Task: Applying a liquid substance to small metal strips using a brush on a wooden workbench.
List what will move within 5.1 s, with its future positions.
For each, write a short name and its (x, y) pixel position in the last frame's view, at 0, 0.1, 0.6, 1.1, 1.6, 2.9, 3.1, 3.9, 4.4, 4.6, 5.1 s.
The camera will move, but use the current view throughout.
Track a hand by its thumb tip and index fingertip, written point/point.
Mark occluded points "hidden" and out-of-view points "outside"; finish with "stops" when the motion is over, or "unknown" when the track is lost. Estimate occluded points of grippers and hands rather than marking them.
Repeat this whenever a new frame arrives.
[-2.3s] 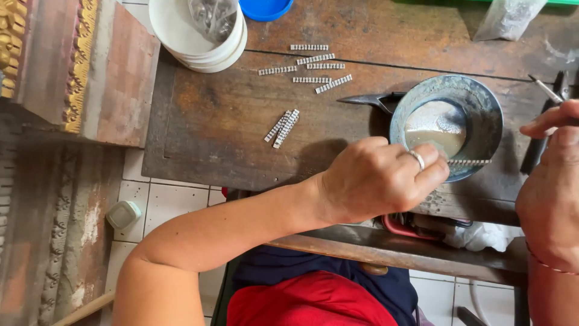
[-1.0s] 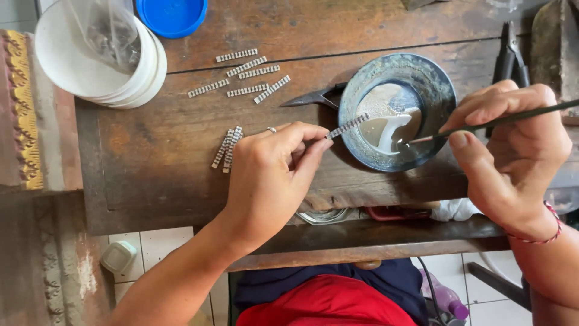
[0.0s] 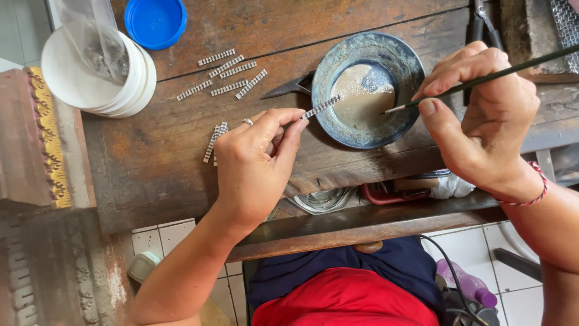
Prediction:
small segmented metal strip: (321, 107) (321, 107) (324, 108) (328, 112) (333, 119) (323, 112) (323, 113) (322, 113) (323, 112) stops
thin green paintbrush: (493, 76) (495, 77) (538, 63) (527, 30) (480, 56) (491, 59) (491, 61) (490, 62) (489, 47) (483, 51) (492, 48)
left hand: (301, 121)/(302, 118) (302, 121)/(303, 116) (302, 121)/(303, 117) (307, 124)/(306, 121) (312, 129)/(310, 128) (304, 122)/(303, 124) (304, 123)/(301, 125) (304, 123)/(300, 126) (304, 123)/(303, 124) stops
right hand: (426, 94)/(438, 89) (426, 94)/(436, 90) (429, 91)/(432, 91) (435, 83)/(471, 54) (426, 89)/(446, 69) (457, 65)/(454, 62) (454, 68)/(453, 62) (450, 71)/(450, 65) (441, 55)/(454, 55) (430, 62)/(437, 60) (433, 57)/(441, 56)

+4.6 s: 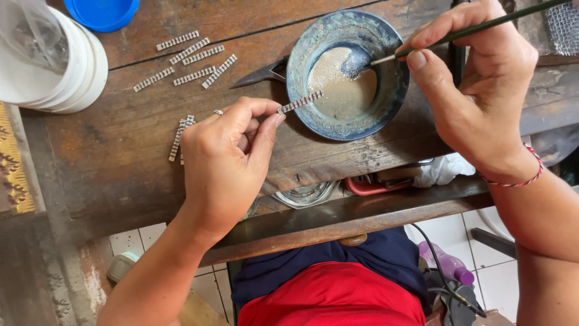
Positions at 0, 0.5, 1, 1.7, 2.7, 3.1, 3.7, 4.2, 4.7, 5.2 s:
thin green paintbrush: (470, 31) (480, 27) (477, 20) (454, 26) (463, 27) (458, 31) (460, 32) (463, 31) (467, 23) (458, 26)
right hand: (413, 43)/(421, 41) (416, 38)/(425, 37) (424, 35)/(434, 30) (416, 35)/(440, 21) (414, 44)/(437, 31) (408, 47)/(430, 36) (406, 50)/(429, 40) (408, 49)/(431, 39) (414, 44)/(445, 27) (408, 44)/(427, 35)

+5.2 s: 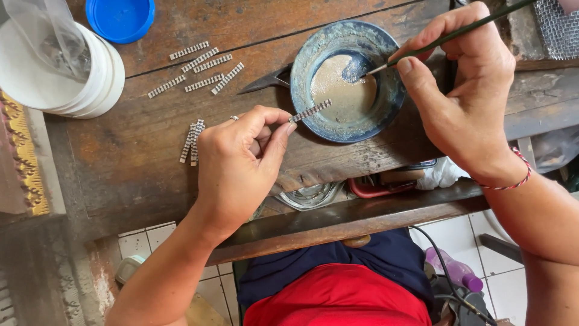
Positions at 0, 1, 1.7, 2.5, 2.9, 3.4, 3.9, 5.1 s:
thin green paintbrush: (452, 35) (462, 110) (463, 108) (462, 111) (461, 111) (462, 111) (484, 49) (475, 91)
right hand: (406, 52)/(423, 43) (380, 98)/(392, 105) (374, 96)/(386, 105) (377, 96)/(385, 106) (376, 96)/(384, 107) (378, 96)/(386, 106) (421, 58)/(472, 31) (397, 88)/(419, 91)

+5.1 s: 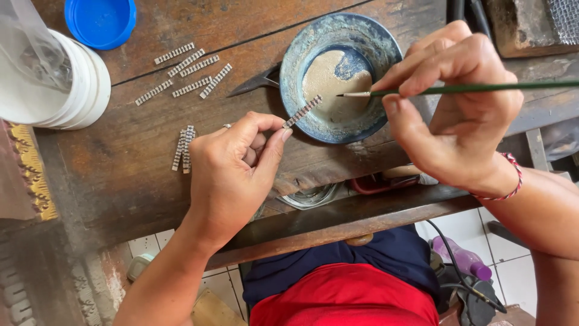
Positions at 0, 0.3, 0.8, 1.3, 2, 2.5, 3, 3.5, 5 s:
small segmented metal strip: (303, 110) (302, 111) (303, 111) (303, 112) (302, 112) (302, 112) (301, 112) (302, 112) (319, 98)
thin green paintbrush: (475, 88) (466, 112) (456, 118) (457, 120) (452, 122) (450, 122) (449, 121) (448, 122) (483, 32)
left hand: (287, 130)/(283, 136) (287, 134)/(282, 137) (288, 135)/(283, 138) (289, 135)/(284, 139) (289, 134)/(284, 140) (289, 135)/(284, 138) (289, 135)/(284, 138) (289, 135)/(284, 138) (301, 123)/(296, 120)
right hand: (390, 86)/(414, 90) (374, 99)/(392, 107) (368, 97)/(378, 111) (368, 98)/(376, 110) (368, 98)/(374, 110) (367, 97)/(373, 112) (368, 96)/(372, 112) (367, 98)/(373, 111) (403, 54)/(430, 39)

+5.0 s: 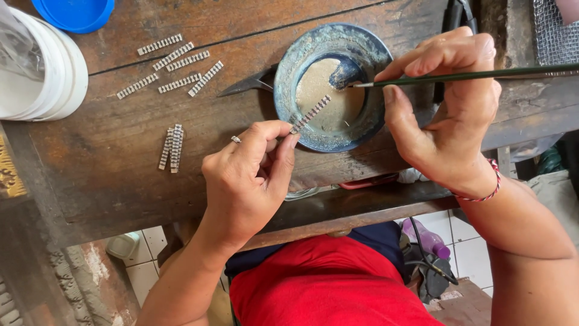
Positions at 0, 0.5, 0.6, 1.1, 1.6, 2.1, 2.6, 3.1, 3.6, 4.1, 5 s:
small segmented metal strip: (310, 114) (311, 114) (311, 114) (312, 113) (312, 112) (311, 112) (311, 112) (296, 121) (290, 148) stops
thin green paintbrush: (470, 76) (476, 52) (478, 47) (468, 155) (439, 171) (434, 170) (433, 170) (480, 136) (438, 170) (432, 158) (421, 170)
left hand: (292, 137)/(287, 134) (294, 136)/(289, 134) (292, 137)/(290, 136) (295, 137)/(292, 138) (297, 137)/(293, 140) (297, 136)/(294, 140) (295, 136)/(294, 139) (280, 145)/(277, 148) (270, 162)/(269, 170) stops
right hand: (395, 82)/(422, 75) (408, 69)/(454, 46) (412, 65)/(461, 40) (384, 119)/(405, 127) (374, 131)/(373, 136) (370, 131)/(367, 136) (372, 131)/(366, 134) (399, 113)/(417, 110) (358, 143)/(372, 150) (357, 145)/(377, 146) (351, 147)/(365, 159)

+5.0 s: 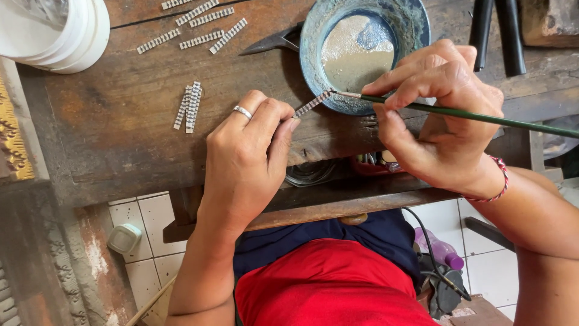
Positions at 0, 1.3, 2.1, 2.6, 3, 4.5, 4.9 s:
thin green paintbrush: (463, 114) (458, 117) (495, 50) (488, 48) (498, 45) (460, 119) (459, 120)
right hand: (383, 97)/(399, 107) (381, 97)/(393, 111) (424, 30)/(435, 42) (422, 25)/(430, 38) (431, 25)/(450, 35) (377, 85)/(382, 104) (376, 87)/(381, 103)

